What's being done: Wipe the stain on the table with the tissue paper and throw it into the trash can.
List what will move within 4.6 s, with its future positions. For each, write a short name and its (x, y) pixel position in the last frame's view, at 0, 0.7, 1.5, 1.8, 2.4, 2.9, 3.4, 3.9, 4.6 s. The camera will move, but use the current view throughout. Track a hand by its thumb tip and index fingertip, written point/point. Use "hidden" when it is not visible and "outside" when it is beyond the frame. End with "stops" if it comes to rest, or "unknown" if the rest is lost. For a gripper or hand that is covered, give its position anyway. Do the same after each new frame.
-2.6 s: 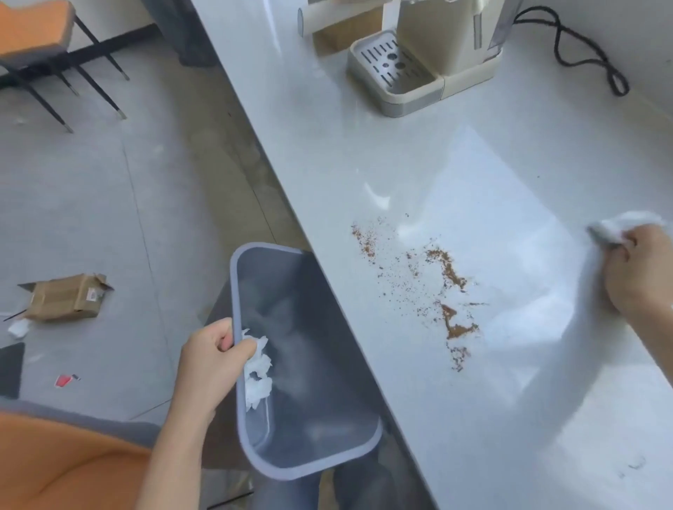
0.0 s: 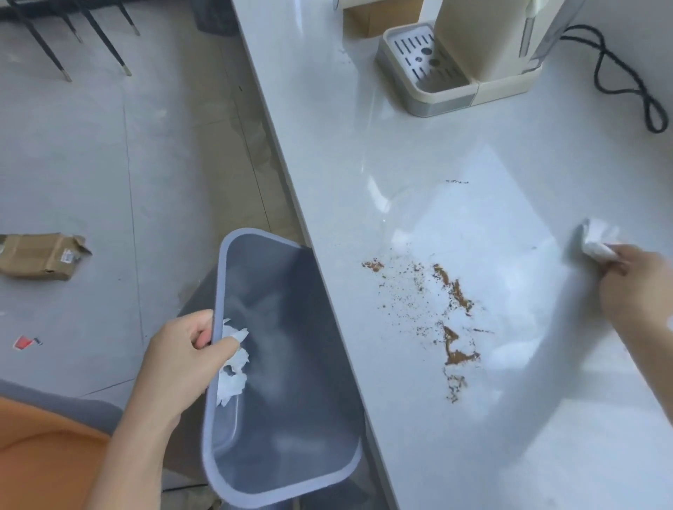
white wiping tissue: (599, 241) (526, 192) (568, 259) (438, 261) (573, 288) (621, 307) (457, 308) (466, 333) (503, 302)
left hand: (228, 341)/(197, 347) (228, 349)/(203, 351) (220, 351)/(208, 353) (223, 353)/(210, 354) (229, 350)/(205, 354) (223, 352)/(213, 350) (228, 348)/(222, 347) (228, 359)/(205, 357) (229, 349)/(216, 354)
right hand: (612, 268)/(605, 254) (537, 222)/(524, 200) (590, 285)/(574, 254) (452, 287)/(437, 263) (587, 330)/(571, 294) (628, 336)/(617, 300) (470, 340)/(451, 315) (465, 365)/(469, 335) (494, 320)/(486, 317)

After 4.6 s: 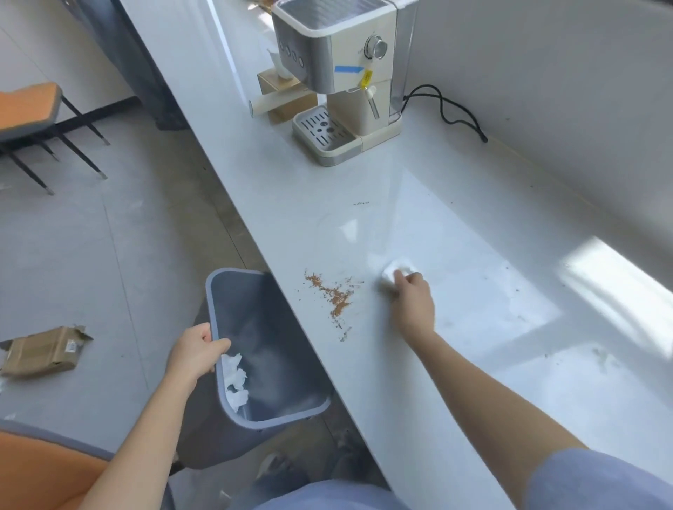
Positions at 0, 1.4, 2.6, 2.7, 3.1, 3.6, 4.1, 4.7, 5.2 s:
white wiping tissue: (397, 272) (369, 231) (316, 300) (282, 317) (374, 242) (375, 282) (300, 288) (344, 312) (364, 260)
right hand: (394, 285)/(392, 285) (385, 253)/(375, 247) (329, 322)/(321, 302) (300, 337)/(291, 321) (377, 253)/(370, 252) (386, 299)/(383, 283) (311, 298)/(305, 281) (350, 328)/(352, 312) (362, 271)/(363, 256)

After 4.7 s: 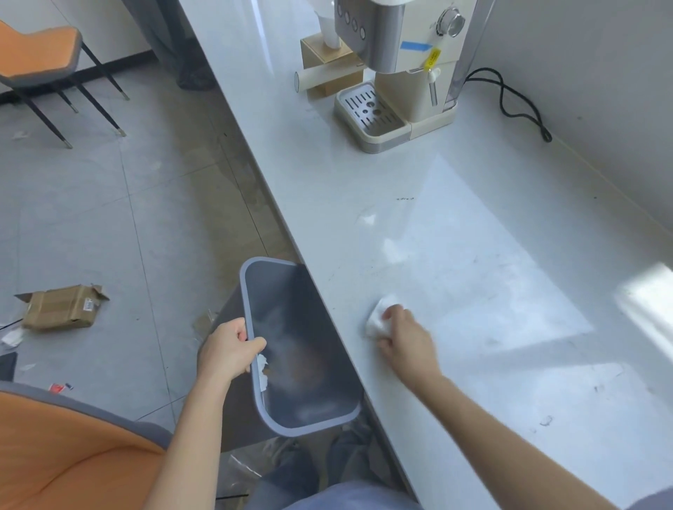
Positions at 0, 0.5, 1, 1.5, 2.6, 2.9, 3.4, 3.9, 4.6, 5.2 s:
gray plastic trash can: (298, 347) (296, 348) (296, 348) (286, 356) (292, 345) (288, 334) stops
white wiping tissue: (382, 318) (411, 266) (378, 263) (403, 262) (324, 297) (403, 207) (353, 321) (477, 221) (484, 241) (537, 282)
left hand: (260, 343)/(248, 345) (257, 344)/(246, 346) (255, 344)/(246, 344) (237, 362)/(221, 362) (245, 344)/(240, 345) (244, 330)/(234, 333) (246, 320)/(233, 322) (246, 324)/(236, 319) (246, 324)/(232, 319) (246, 321)/(238, 322)
right hand: (387, 336)/(390, 318) (407, 278)/(409, 261) (387, 283)/(385, 264) (416, 279)/(412, 261) (352, 313)/(329, 299) (408, 222)/(406, 218) (386, 333)/(358, 326) (484, 238)/(480, 231) (484, 260)/(481, 255) (538, 303)/(533, 288)

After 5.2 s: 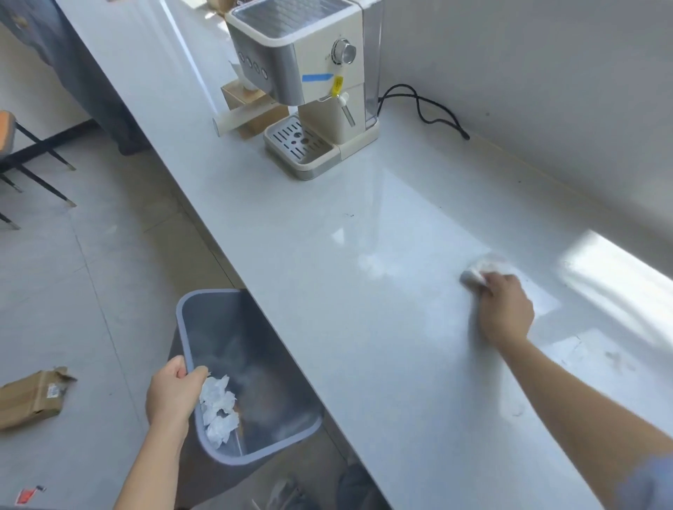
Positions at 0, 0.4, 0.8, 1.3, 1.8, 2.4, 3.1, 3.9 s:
gray plastic trash can: (245, 376) (250, 373) (247, 376) (223, 406) (193, 438) (177, 436) (270, 430) (281, 429)
white wiping tissue: (484, 272) (351, 250) (278, 305) (238, 392) (217, 458) (176, 462) (270, 433) (279, 422)
left hand: (199, 376)/(188, 379) (203, 377)/(185, 384) (204, 377)/(186, 387) (175, 436)/(163, 433) (144, 479)/(127, 485) (123, 475)/(110, 472) (240, 453)/(237, 451) (260, 460)/(257, 457)
right hand: (489, 293)/(482, 279) (366, 268)/(356, 263) (292, 324)/(277, 315) (244, 393)/(231, 388) (202, 450)/(200, 431) (220, 381)/(220, 383) (301, 418)/(296, 408) (302, 418)/(306, 408)

